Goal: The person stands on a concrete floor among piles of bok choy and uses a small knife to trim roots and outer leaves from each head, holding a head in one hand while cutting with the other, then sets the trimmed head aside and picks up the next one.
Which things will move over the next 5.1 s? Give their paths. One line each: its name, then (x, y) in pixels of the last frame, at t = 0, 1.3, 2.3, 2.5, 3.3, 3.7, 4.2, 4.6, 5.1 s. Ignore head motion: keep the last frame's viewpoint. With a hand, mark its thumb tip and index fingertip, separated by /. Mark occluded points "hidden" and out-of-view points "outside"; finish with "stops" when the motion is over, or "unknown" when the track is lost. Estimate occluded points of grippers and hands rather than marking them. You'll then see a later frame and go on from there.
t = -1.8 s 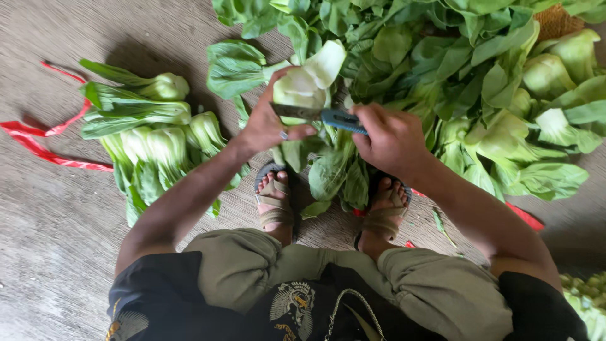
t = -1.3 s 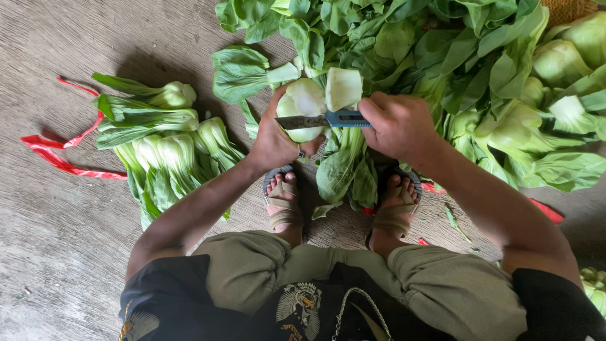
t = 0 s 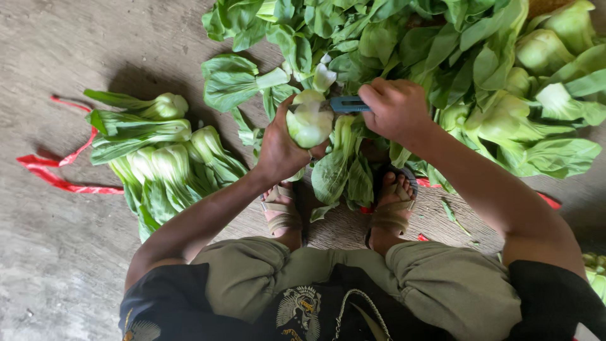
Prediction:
blue-handled utility knife: (333, 105) (411, 69) (390, 118) (392, 105) (384, 125) (372, 133) (391, 99) (347, 107) (354, 88)
bok choy head: (309, 120) hidden hidden (66, 60) stops
bok choy head: (343, 153) (343, 153) (317, 119) (293, 104) (323, 123) (295, 88) (325, 112) (302, 94) (290, 114)
right hand: (371, 103)/(373, 100) (412, 79)/(407, 82) (400, 126)/(398, 111) (396, 119)/(387, 108) (344, 134)/(349, 111) (370, 153)/(362, 139) (354, 145)/(353, 104) (365, 119)/(369, 102) (369, 99)/(373, 90)

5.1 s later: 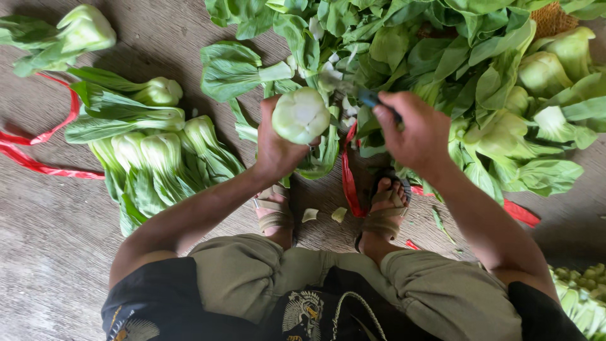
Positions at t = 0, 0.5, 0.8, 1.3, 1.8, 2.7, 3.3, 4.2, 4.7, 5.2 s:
blue-handled utility knife: (365, 97) (385, 122) (374, 121) (401, 92) (425, 93) (426, 96) (384, 132) (349, 116) (363, 129) (375, 97)
bok choy head: (300, 117) (227, 140) (199, 143) (230, 148) stops
bok choy head with blemished base: hidden hidden hidden hidden hidden (303, 118) (318, 122) (310, 106) (315, 113) (313, 111)
left hand: (323, 132)/(289, 97) (246, 154)/(210, 134) (215, 160)/(174, 137) (249, 132)/(220, 93) unknown
right hand: (380, 110)/(384, 101) (395, 129)/(401, 122) (386, 131)/(393, 124) (413, 109)/(400, 119) (439, 111)/(411, 122) (437, 112)/(412, 125) (393, 139)/(397, 134) (358, 124)/(388, 122) (383, 133)/(403, 133) (384, 104)/(407, 112)

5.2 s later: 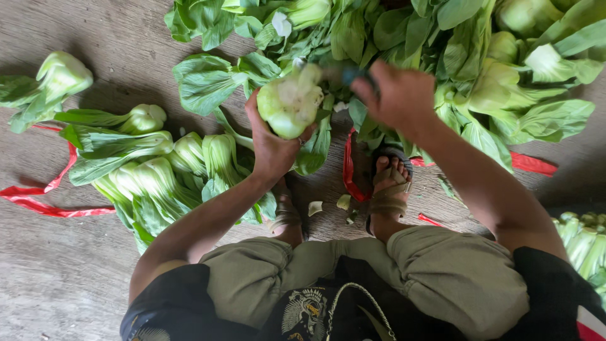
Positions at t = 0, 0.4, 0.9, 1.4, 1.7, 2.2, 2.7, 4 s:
blue-handled utility knife: (350, 75) (388, 59) (391, 76) (338, 119) (396, 59) (379, 91) (354, 125) (396, 97)
bok choy head with blemished base: (289, 104) (304, 106) (309, 124) (309, 111) (304, 115) (301, 106) (321, 123) (357, 136)
left hand: (316, 128)/(267, 88) (320, 128)/(282, 81) (325, 140)/(295, 98) (310, 124)/(288, 92) (315, 127)/(283, 91) (315, 124)/(287, 79) (333, 143)/(310, 91) unknown
right hand: (361, 80)/(386, 82) (379, 91)/(386, 75) (390, 87)/(405, 77) (347, 125)/(361, 121) (398, 62)/(401, 83) (384, 98)/(388, 94) (361, 132)/(371, 112) (388, 155)/(360, 98)

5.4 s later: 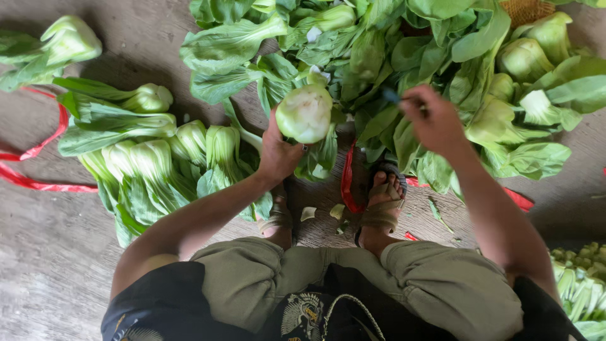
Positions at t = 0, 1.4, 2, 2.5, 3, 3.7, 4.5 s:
blue-handled utility knife: (391, 96) (474, 84) (426, 133) (408, 121) (361, 127) (361, 119) (360, 128)
bok choy head with blemished base: (305, 114) hidden (182, 156) stops
bok choy head: hidden hidden (405, 107) (346, 99) (311, 92) (337, 122) (346, 116)
left hand: (314, 137)/(294, 103) (356, 109)/(367, 105) (395, 118)/(371, 82) (330, 138)/(323, 72) (318, 107)/(300, 62) (320, 129)/(323, 99) (335, 137)/(321, 91)
right hand: (402, 104)/(404, 99) (445, 86)/(453, 86) (407, 143)/(426, 121) (408, 125)/(403, 114) (362, 136)/(381, 121) (338, 143)/(345, 103) (359, 140)/(380, 117)

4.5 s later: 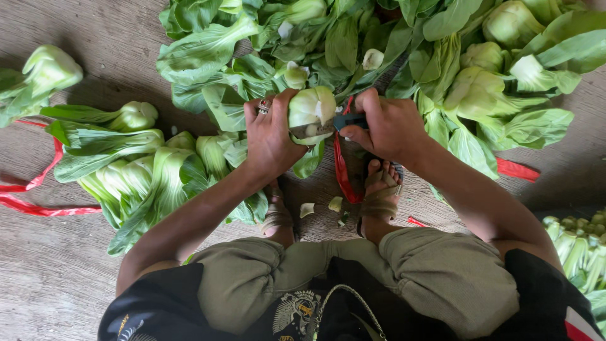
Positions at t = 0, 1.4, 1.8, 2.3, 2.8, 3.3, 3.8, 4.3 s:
blue-handled utility knife: (341, 120) (378, 103) (357, 106) (366, 127) (470, 90) (494, 106) (545, 81) (463, 2)
bok choy head: (312, 115) (9, 306) outside (61, 183) (89, 197) stops
large bok choy head: (475, 93) (475, 93) (475, 93) (475, 93) (475, 93) (473, 100) (498, 83) (397, 26)
left hand: (317, 132)/(294, 89) outside/(2, 309) (28, 290)/(20, 275) (100, 177)/(67, 173) (114, 143)/(106, 134) (330, 130)/(339, 119) (319, 137)/(325, 121) (368, 100)/(361, 14)
right hand: (340, 133)/(360, 106) (379, 103)/(385, 108) (363, 107)/(368, 107) (365, 129)/(367, 123) (442, 87)/(463, 71) (458, 128)/(499, 82) (488, 114)/(529, 52) (405, 54)/(421, 8)

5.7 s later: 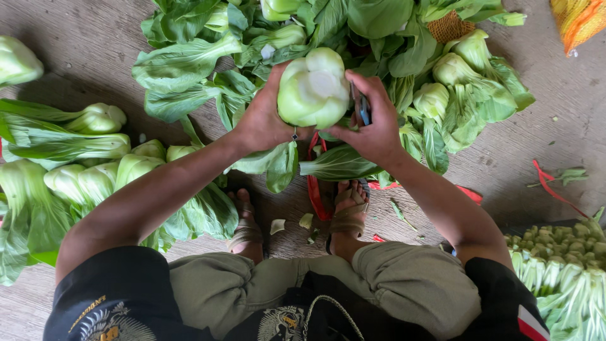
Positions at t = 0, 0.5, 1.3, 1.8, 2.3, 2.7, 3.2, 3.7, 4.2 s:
blue-handled utility knife: (363, 109) (382, 95) (337, 97) (364, 70) (349, 101) (329, 146) (302, 100) (369, 34) (395, 87)
large bok choy head: (313, 90) (305, 75) (276, 118) (287, 99) (285, 79) (231, 31) (275, 65) (261, 84) (243, 46)
left hand: (310, 132)/(299, 61) (315, 116)/(292, 56) (253, 163)/(283, 87) (265, 119)/(277, 56) (271, 97)/(254, 41) (243, 55)/outside (270, 87)/(230, 28) (272, 102)/(222, 48) (267, 94)/(224, 19)
right hand: (327, 127)/(348, 75) (347, 126)/(357, 78) (317, 130)/(312, 85) (326, 119)/(338, 87) (309, 120)/(325, 89) (318, 173)/(319, 131) (313, 114)/(319, 99) (372, 45)/(376, 53) (373, 98)/(377, 91)

